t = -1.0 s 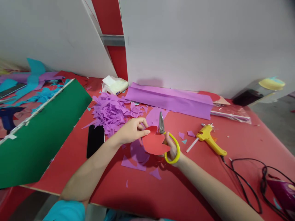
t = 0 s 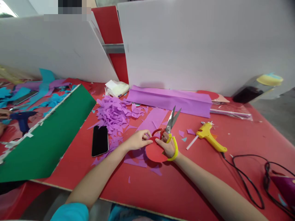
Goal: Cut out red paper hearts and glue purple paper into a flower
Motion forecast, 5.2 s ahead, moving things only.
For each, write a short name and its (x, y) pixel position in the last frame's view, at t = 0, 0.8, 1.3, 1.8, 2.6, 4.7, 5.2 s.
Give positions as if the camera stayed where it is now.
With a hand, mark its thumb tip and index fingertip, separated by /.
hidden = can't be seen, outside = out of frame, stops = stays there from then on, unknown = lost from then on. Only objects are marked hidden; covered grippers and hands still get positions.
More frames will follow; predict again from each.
scissors with yellow and red handles: (168, 132) (176, 130) (175, 130) (174, 130) (177, 129) hidden hidden
red paper petal cutout: (156, 151) (155, 140) (152, 135) (152, 135) (155, 140) (154, 121) (158, 125)
left hand: (153, 142)/(150, 140) (157, 140)/(156, 139) (152, 134)/(150, 135) (152, 135)/(150, 135) (154, 140)/(155, 140) (153, 110)/(151, 112) (154, 114)/(153, 117)
right hand: (155, 138)/(160, 138) (161, 132)/(165, 132) (159, 134)/(164, 133) (158, 135)/(163, 133) (160, 132)/(166, 129) unknown

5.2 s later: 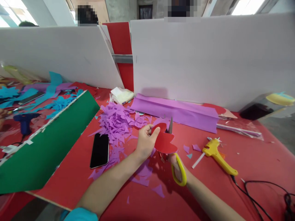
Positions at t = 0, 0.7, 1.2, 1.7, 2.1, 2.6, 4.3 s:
red paper petal cutout: (164, 140) (164, 140) (166, 142) (166, 143) (168, 144) stops
left hand: (160, 127)/(159, 130) (160, 129)/(158, 131) (161, 130)/(161, 133) (162, 131)/(161, 135) (163, 132)/(162, 136) stops

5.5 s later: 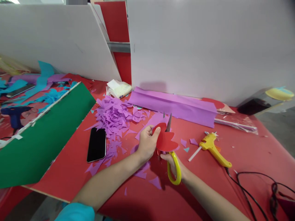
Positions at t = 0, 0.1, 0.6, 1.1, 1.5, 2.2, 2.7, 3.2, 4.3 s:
right hand: (160, 155)/(161, 157) (159, 154)/(162, 157) (159, 152)/(162, 157) (158, 152)/(162, 157) (158, 153)/(162, 158) (158, 153)/(160, 160) (157, 151)/(161, 159) (158, 150)/(162, 157) (160, 145)/(165, 157)

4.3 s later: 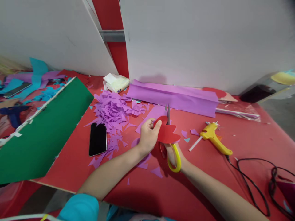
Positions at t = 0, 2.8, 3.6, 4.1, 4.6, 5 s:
scissors with yellow and red handles: (170, 144) (173, 141) hidden hidden (171, 138) (169, 134)
red paper petal cutout: (167, 132) (165, 134) (165, 135) (164, 134) (163, 133) (161, 132)
right hand: (160, 137)/(165, 148) (165, 140)/(160, 144) unknown

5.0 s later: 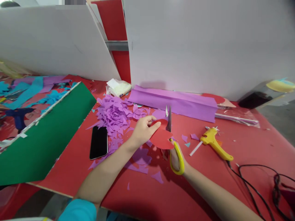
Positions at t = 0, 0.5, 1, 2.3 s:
scissors with yellow and red handles: (170, 138) (180, 141) (177, 128) (176, 128)
red paper petal cutout: (161, 136) (149, 138) (143, 144) (149, 138)
left hand: (161, 123)/(157, 127) (153, 126)/(151, 129) (151, 136)/(147, 138) (155, 132)/(157, 134)
right hand: (167, 141)/(164, 151) (171, 138)/(167, 146) (172, 135)/(167, 134) (159, 134)/(165, 133)

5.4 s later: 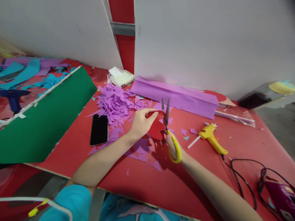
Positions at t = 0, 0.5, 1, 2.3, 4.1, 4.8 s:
red paper petal cutout: (156, 126) (153, 126) (150, 124) (145, 125) (141, 126) (141, 126)
left hand: (157, 113)/(159, 112) (155, 112)/(159, 111) (153, 112)/(154, 110) (151, 114)/(152, 102) (149, 115)/(150, 95) (149, 117)/(150, 96)

